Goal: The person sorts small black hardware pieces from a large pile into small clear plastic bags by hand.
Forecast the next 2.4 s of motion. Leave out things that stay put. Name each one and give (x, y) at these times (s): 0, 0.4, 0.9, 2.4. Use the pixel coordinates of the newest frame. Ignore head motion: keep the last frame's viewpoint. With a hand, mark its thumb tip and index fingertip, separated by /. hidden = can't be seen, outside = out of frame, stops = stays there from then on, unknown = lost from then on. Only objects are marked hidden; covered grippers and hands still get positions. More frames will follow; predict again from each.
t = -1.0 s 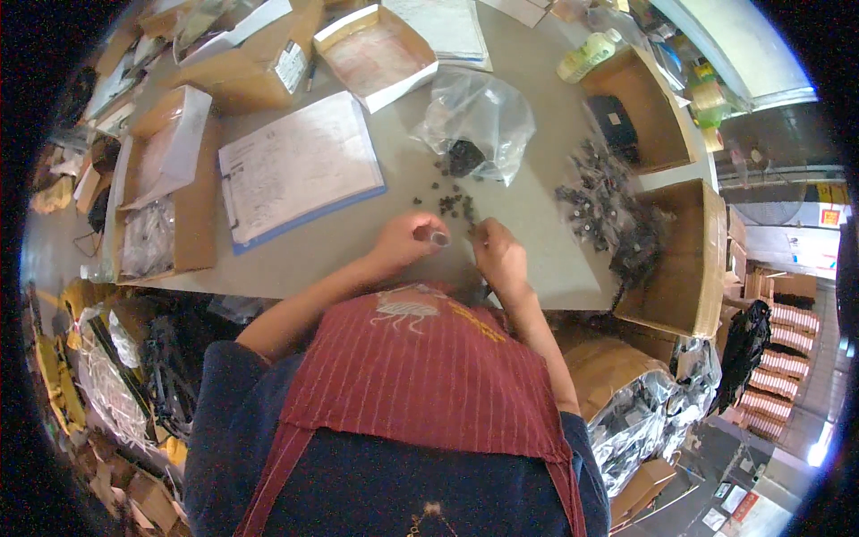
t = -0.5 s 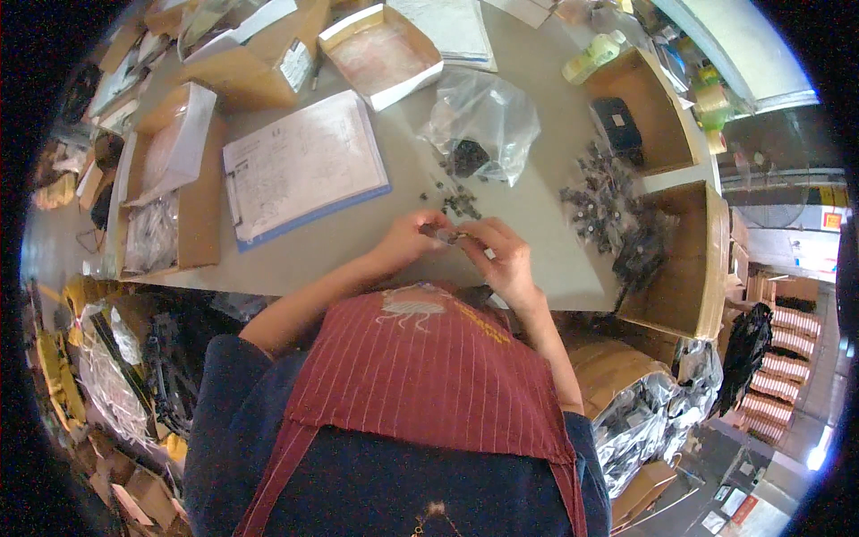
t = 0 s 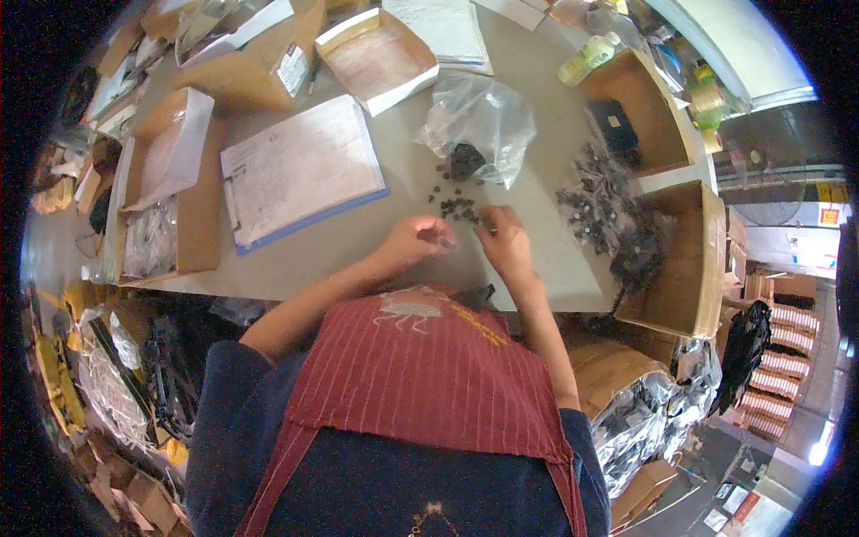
small black hardware pieces: (476, 219) (473, 231) (476, 262) hidden
left hand: (447, 253)/(450, 241) (442, 271)/(456, 250) (449, 269)/(458, 250) (439, 261)/(446, 239)
right hand: (483, 226)/(486, 214) (476, 231)/(478, 224) (481, 266)/(484, 255) (468, 259)/(455, 246)

